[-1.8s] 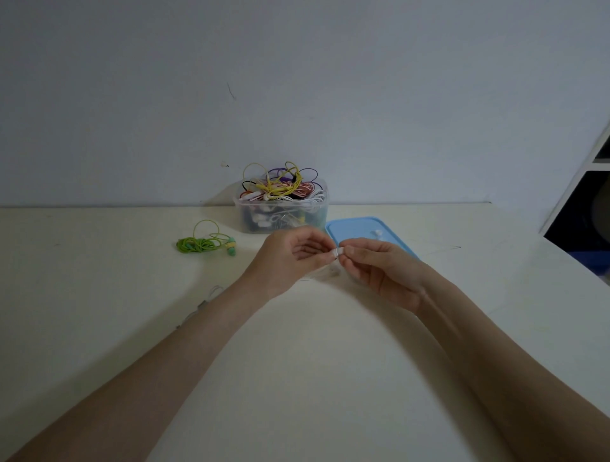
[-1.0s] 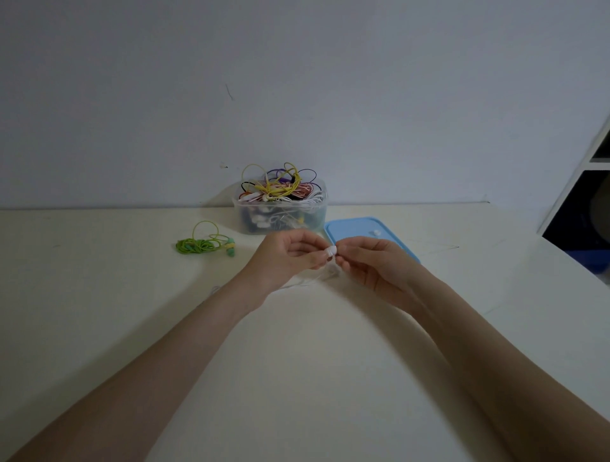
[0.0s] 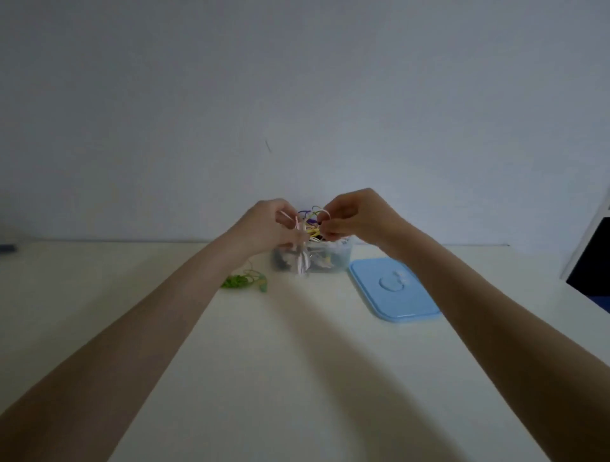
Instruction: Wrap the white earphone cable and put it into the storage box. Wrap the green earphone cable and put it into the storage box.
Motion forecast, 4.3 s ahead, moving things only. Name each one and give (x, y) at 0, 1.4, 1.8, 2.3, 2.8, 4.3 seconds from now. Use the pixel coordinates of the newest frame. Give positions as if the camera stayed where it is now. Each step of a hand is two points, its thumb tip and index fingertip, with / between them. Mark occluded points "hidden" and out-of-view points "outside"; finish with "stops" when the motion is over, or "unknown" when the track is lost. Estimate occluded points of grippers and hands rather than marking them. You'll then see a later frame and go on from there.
white earphones: (301, 253) (305, 222) (318, 217) stops
green earphones: (239, 281) (257, 276) (289, 303) (341, 308) (339, 315) (338, 308)
small white ear tip: (397, 273) hidden hidden (406, 274) hidden (375, 275)
left hand: (310, 238)/(302, 223) (262, 281)/(266, 273) (320, 292)/(324, 289) (360, 297)/(363, 292) (363, 309)/(378, 300) (365, 284)/(370, 270)
right hand: (324, 229)/(322, 225) (303, 209)/(301, 221) (362, 233)/(356, 239) (404, 275)/(403, 273) (383, 281)/(378, 279) (377, 277)/(370, 272)

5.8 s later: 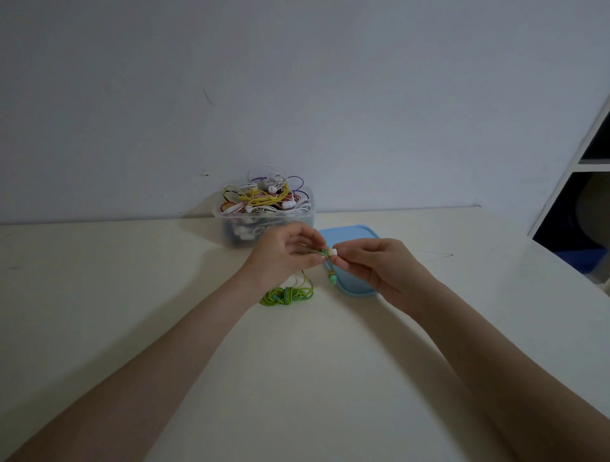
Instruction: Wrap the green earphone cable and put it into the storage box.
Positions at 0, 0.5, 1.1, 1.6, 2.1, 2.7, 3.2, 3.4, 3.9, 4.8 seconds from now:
small white ear tip: (334, 251) (334, 250) (323, 254) (307, 258) hidden hidden hidden hidden hidden hidden
small white ear tip: hidden hidden hidden hidden (343, 238) (319, 268) (322, 257) (323, 258) (325, 261) (328, 260)
left hand: (325, 260)/(325, 243) (326, 259)/(329, 241) (324, 265)/(335, 236) (305, 264)/(317, 253) (298, 266)/(311, 248) (307, 273)/(317, 266) (315, 267)/(319, 252) (317, 270)/(318, 258) (323, 263)/(318, 245) (324, 264)/(320, 252)
right hand: (339, 252)/(333, 249) (342, 248)/(331, 248) (338, 257)/(335, 249) (370, 240)/(359, 238) (354, 236)/(342, 235) (325, 270)/(319, 265) (326, 260)/(321, 253) (325, 260)/(320, 253) (329, 263)/(323, 258) (333, 265)/(330, 260)

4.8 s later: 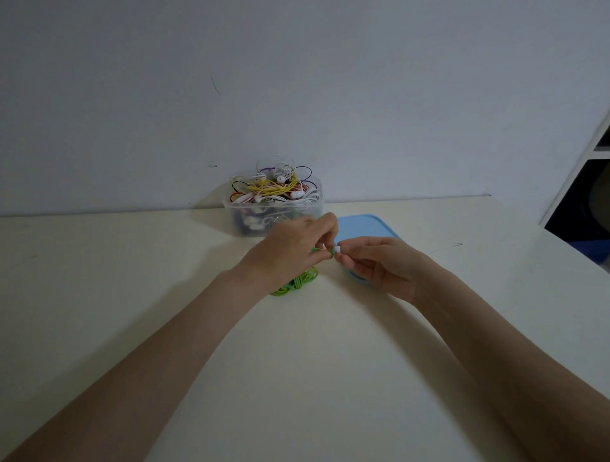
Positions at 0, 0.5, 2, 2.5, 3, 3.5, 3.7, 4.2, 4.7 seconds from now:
green earphones: (296, 281) (293, 281) (292, 283) (291, 281) (292, 280) (295, 281) (295, 280) (291, 284) (277, 177)
small white ear tip: (337, 249) (338, 240) (298, 235) (303, 231) hidden hidden hidden hidden hidden
left hand: (334, 253)/(330, 240) (334, 246)/(337, 231) (300, 241)/(303, 228) (301, 239)/(306, 226) (306, 245)/(308, 232) (304, 245)/(307, 233) (306, 243)/(305, 215) (302, 268)/(307, 263) (268, 178)/(276, 156)
right hand: (342, 253)/(339, 248) (345, 240)/(337, 239) (311, 247)/(315, 235) (319, 244)/(311, 229) (318, 246)/(307, 225) (322, 244)/(312, 219) (323, 244)/(308, 221) (317, 280)/(309, 269) (283, 178)/(281, 164)

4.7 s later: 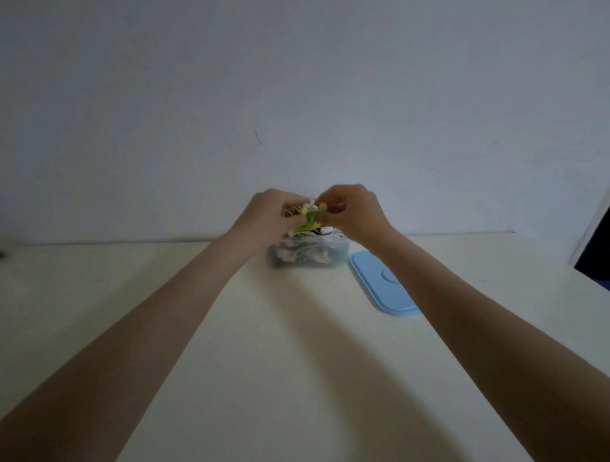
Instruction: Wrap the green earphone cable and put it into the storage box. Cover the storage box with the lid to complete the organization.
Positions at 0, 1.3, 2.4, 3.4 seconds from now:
blue box lid: (389, 282) (390, 280) (302, 204) (244, 217)
left hand: (303, 216)/(310, 197) (301, 201)/(310, 203) (268, 201)/(264, 189) (217, 217)/(224, 206)
right hand: (316, 216)/(314, 204) (347, 273)/(368, 264) (314, 209)/(305, 202) (265, 218)/(256, 213)

